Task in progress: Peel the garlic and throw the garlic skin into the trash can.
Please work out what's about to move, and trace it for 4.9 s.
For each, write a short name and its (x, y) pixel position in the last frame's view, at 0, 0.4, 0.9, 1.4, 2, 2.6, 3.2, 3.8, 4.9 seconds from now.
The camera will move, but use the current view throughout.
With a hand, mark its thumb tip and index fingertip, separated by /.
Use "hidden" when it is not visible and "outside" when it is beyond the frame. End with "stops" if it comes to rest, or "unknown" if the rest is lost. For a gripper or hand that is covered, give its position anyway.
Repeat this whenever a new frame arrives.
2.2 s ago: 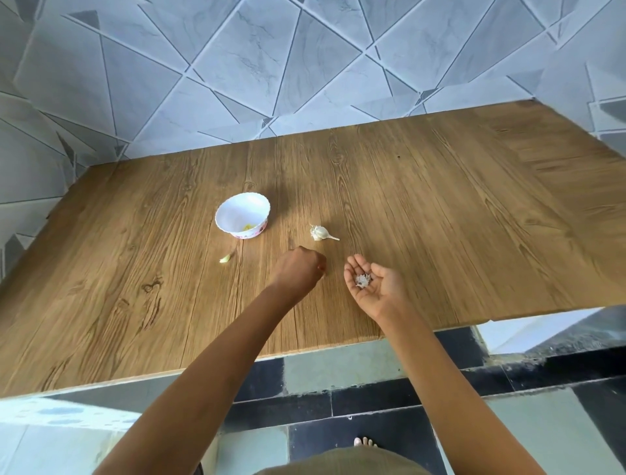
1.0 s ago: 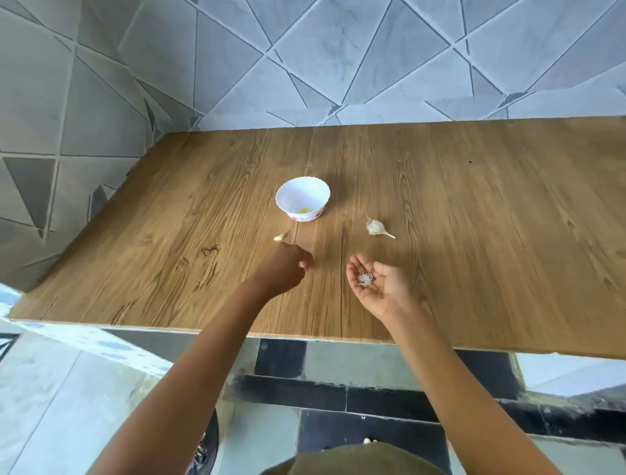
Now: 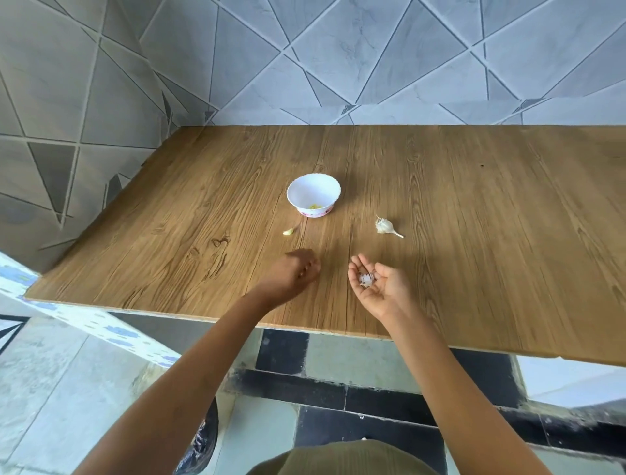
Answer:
bunch of garlic skins: (367, 279) (365, 282) (363, 282) (344, 272) (211, 326) (135, 391) hidden hidden hidden
left hand: (317, 265)/(311, 271) (362, 267)/(360, 259) (340, 261)/(348, 255) (298, 269)/(299, 261) (169, 345)/(169, 334) (97, 416)/(98, 410) (148, 422)/(154, 410) (159, 434)/(159, 429) (151, 338)/(152, 317)
right hand: (369, 264)/(354, 256) (366, 267)/(352, 258) (365, 265)/(351, 258) (343, 257)/(328, 252) (207, 311)/(186, 316) (134, 382)/(119, 388) (169, 398)/(166, 418) (163, 402)/(163, 411) (228, 328)/(235, 307)

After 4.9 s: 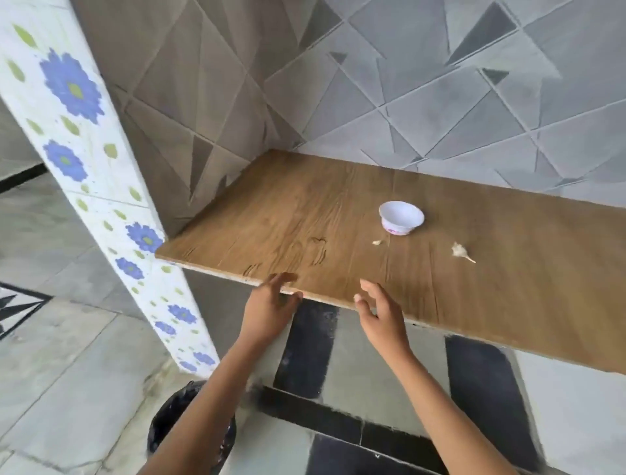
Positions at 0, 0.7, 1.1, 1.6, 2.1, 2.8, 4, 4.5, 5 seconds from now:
garlic bulb: (460, 251) (460, 251) (460, 251) (460, 251) (468, 249) (479, 250) (465, 241) (469, 246) (470, 246)
garlic clove: hidden hidden hidden hidden hidden hidden (448, 238) (440, 252) (432, 277)
left hand: (300, 292)/(299, 276) (384, 244)/(384, 242) (402, 213)/(407, 211) (417, 209)/(421, 211) (469, 251)/(471, 246) (482, 245)/(478, 244) (444, 238)/(446, 237) (437, 253)/(442, 254) (433, 277)/(432, 276)
right hand: (357, 298)/(358, 284) (443, 275)/(441, 272) (444, 273)/(440, 266) (467, 276)/(464, 272) (483, 270)/(486, 256) (482, 245)/(481, 243) (471, 238)/(470, 242) (477, 236)/(476, 248) (448, 280)/(447, 270)

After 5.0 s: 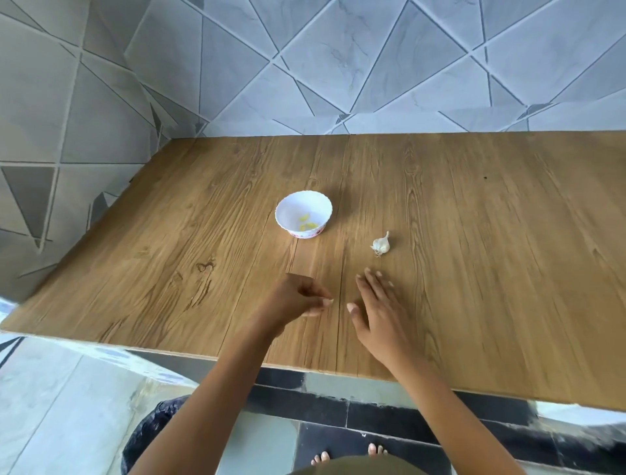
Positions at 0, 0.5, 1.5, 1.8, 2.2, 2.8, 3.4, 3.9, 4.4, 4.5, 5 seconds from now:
garlic clove: (329, 302) (329, 306) (332, 293) (333, 296) (330, 287) (330, 284) (335, 286) (339, 293) (328, 285) stops
left hand: (330, 303)/(329, 300) (329, 303)/(326, 302) (330, 292)/(332, 296) (330, 294)/(329, 293) (329, 287)/(329, 292) (325, 284)/(326, 281) (330, 285)/(331, 281) (332, 291)/(336, 289) (322, 283)/(324, 281) (324, 283)/(325, 281) (323, 286)/(326, 285)
right hand: (350, 302)/(358, 280) (349, 302)/(359, 274) (335, 292)/(333, 299) (333, 299)/(331, 301) (334, 284)/(331, 288) (336, 284)/(332, 284) (342, 281)/(338, 284) (346, 276)/(343, 284) (340, 287)/(337, 287) (329, 291)/(330, 291) (333, 292)/(332, 286)

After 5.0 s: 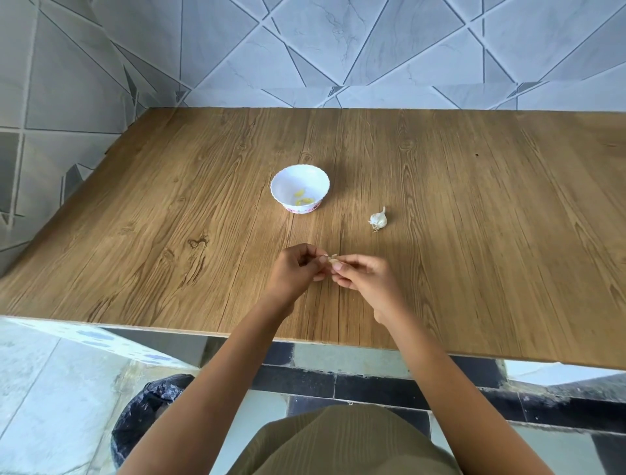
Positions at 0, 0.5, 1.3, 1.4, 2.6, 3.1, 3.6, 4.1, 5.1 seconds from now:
garlic clove: (333, 260) (343, 263) (323, 256) (300, 244) (272, 236) stops
bunch of garlic skins: hidden (329, 275) (327, 275) (327, 275) (330, 281) (368, 270) (383, 276) stops
left hand: (323, 259)/(327, 259) (320, 265)/(327, 259) (312, 254)/(319, 251) (292, 244)/(296, 243) (325, 279)/(332, 278) (356, 260)/(374, 260) (309, 254)/(336, 254) (300, 258)/(320, 257) (332, 276)/(329, 274)
right hand: (334, 265)/(332, 260) (343, 267)/(343, 259) (328, 263)/(329, 249) (336, 263)/(339, 248) (366, 258)/(368, 242) (370, 251)/(363, 251) (387, 257)/(369, 252) stops

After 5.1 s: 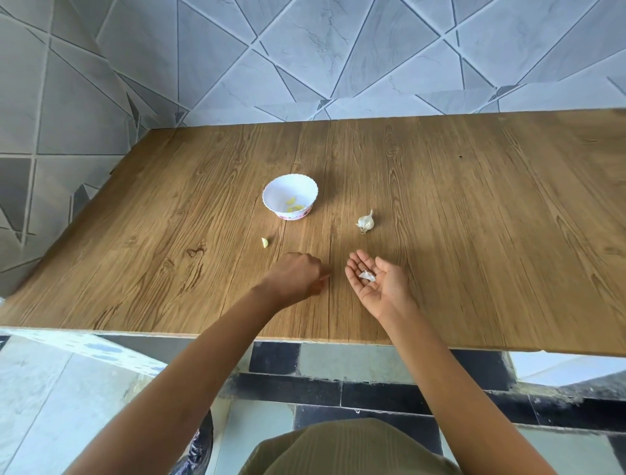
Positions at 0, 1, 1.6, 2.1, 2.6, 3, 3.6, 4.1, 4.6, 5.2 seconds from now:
bunch of garlic skins: (367, 276) (361, 276) (356, 273) (347, 266) (261, 278) (130, 373) (122, 424) hidden hidden hidden
left hand: (322, 278)/(319, 275) (314, 276)/(319, 276) (329, 252)/(332, 253) (321, 245)/(331, 243) (193, 296)/(190, 286) (79, 425)/(74, 411) (99, 456)/(100, 447) (150, 433)/(153, 424) (143, 449)/(152, 441) (28, 456)/(12, 443)
right hand: (371, 257)/(353, 252) (365, 258)/(348, 253) (361, 255)/(343, 250) (352, 249)/(334, 244) (260, 262)/(239, 267) (123, 361)/(99, 373) (123, 418)/(109, 428) (164, 409)/(157, 434) (140, 406)/(138, 424) (61, 417)/(70, 396)

